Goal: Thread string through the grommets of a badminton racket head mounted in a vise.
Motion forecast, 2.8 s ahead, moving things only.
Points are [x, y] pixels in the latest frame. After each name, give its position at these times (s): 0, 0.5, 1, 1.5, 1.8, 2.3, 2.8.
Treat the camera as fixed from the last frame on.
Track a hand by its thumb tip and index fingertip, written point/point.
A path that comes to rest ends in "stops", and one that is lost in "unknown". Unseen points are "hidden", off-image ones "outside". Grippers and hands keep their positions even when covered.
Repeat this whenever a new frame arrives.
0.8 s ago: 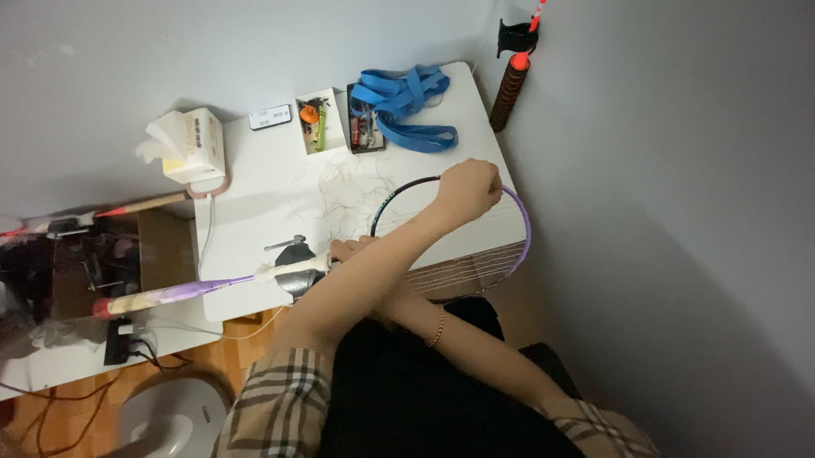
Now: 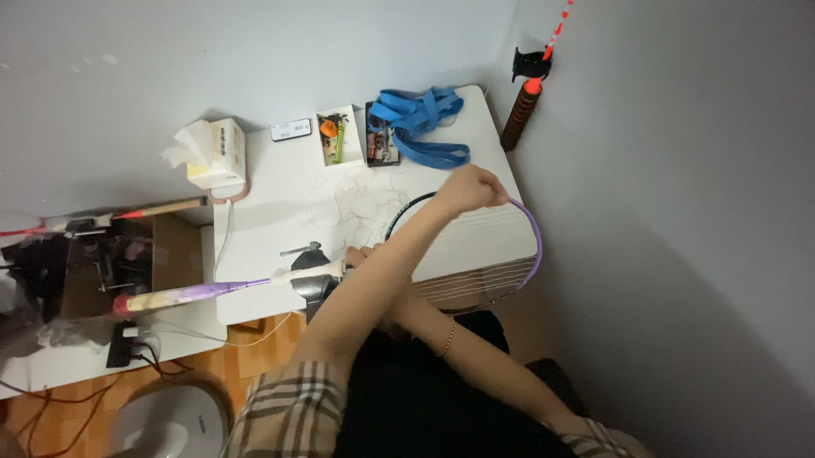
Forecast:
thin white racket string: [372, 211] [367, 206] [385, 217] [382, 204] [388, 218] [374, 219] [378, 232]
left hand: [498, 199]/[500, 196] [242, 102]/[256, 124] [400, 273]/[413, 271] [104, 205]/[125, 202] [388, 256]/[380, 250] [97, 190]/[122, 193] [377, 285]/[379, 290]
right hand: [341, 292]/[350, 257] [512, 181]/[492, 178] [332, 382]/[323, 399] [507, 200]/[501, 201] [322, 380]/[320, 384] [490, 197]/[485, 188] [314, 350]/[306, 344]

